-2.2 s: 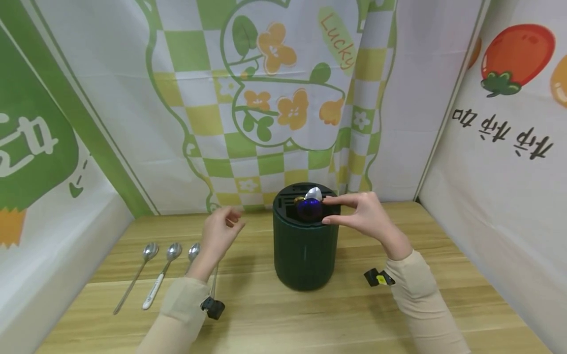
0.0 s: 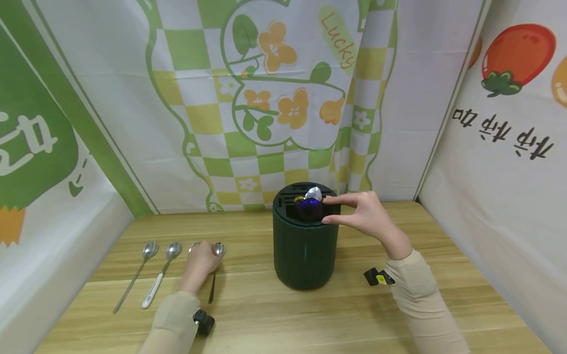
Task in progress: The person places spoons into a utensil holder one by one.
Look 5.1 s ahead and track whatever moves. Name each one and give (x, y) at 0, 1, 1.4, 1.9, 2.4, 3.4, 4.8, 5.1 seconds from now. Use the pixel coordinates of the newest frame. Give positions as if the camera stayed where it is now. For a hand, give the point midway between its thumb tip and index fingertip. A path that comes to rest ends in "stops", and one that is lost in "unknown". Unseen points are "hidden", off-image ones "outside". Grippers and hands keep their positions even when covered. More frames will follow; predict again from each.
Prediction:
small all-metal silver spoon: (215, 269) (216, 270) (218, 270) (219, 269) (220, 270) (222, 268) (233, 251) (235, 247)
left hand: (213, 262) (210, 263) (213, 263) (215, 266) (215, 265) (216, 264) (228, 243) (229, 239)

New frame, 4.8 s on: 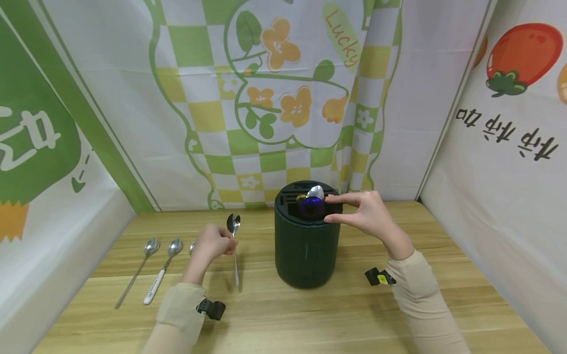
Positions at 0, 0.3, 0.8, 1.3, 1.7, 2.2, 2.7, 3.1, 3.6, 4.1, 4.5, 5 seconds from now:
small all-metal silver spoon: (235, 249) (236, 245) (241, 235) (249, 225) (253, 215) (257, 204) (262, 194) (264, 184) (268, 173) (275, 169) (281, 173) (287, 177)
left hand: (229, 241) (231, 236) (235, 229) (243, 218) (249, 210) (252, 200) (257, 190) (259, 180) (263, 168) (269, 164) (275, 166) (281, 173)

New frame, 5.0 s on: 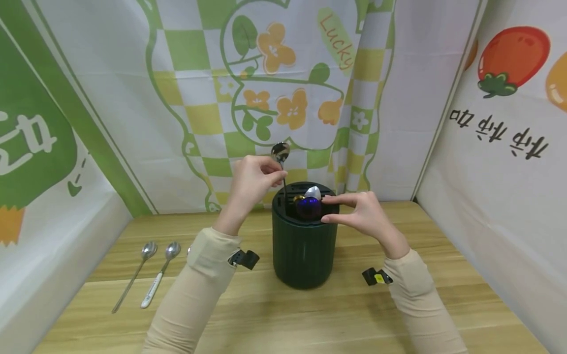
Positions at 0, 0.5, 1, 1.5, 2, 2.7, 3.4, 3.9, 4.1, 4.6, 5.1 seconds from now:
small all-metal silver spoon: (283, 178) (285, 182) (286, 185) (287, 188) (288, 191) (291, 210) stops
left hand: (278, 174) (280, 180) (281, 184) (282, 187) (284, 191) (268, 185) (236, 193) (219, 207) (214, 212) (198, 230) (188, 246)

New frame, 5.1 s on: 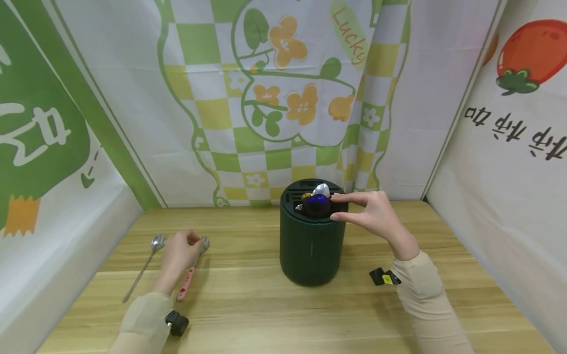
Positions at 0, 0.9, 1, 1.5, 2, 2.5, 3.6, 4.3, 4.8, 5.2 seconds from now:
left hand: (197, 240) (189, 262) (189, 263) (188, 263) (188, 261) (188, 260) (189, 257) stops

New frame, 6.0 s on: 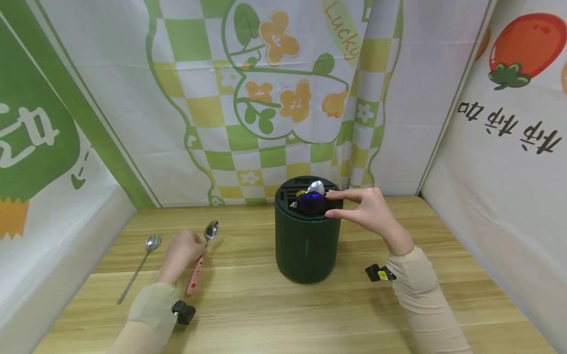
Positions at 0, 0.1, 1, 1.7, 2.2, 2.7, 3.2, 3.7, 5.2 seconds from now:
pink-handled spoon: (201, 258) (203, 256) (218, 245) (232, 235) (238, 227) (246, 220) (252, 211) (257, 201) (266, 171)
left hand: (198, 252) (199, 250) (215, 239) (227, 230) (234, 223) (242, 216) (247, 209) (252, 198) (262, 170)

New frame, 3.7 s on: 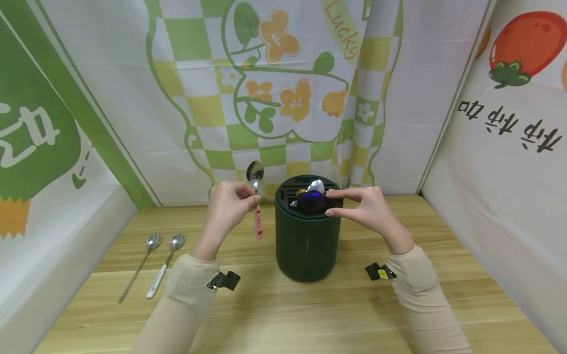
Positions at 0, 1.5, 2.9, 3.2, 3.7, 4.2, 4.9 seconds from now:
pink-handled spoon: (257, 200) (266, 171) (289, 169) (289, 172) (289, 177) (289, 179) (289, 184)
left hand: (252, 198) (262, 170) (282, 166) (283, 169) (282, 174) (282, 177) (282, 183)

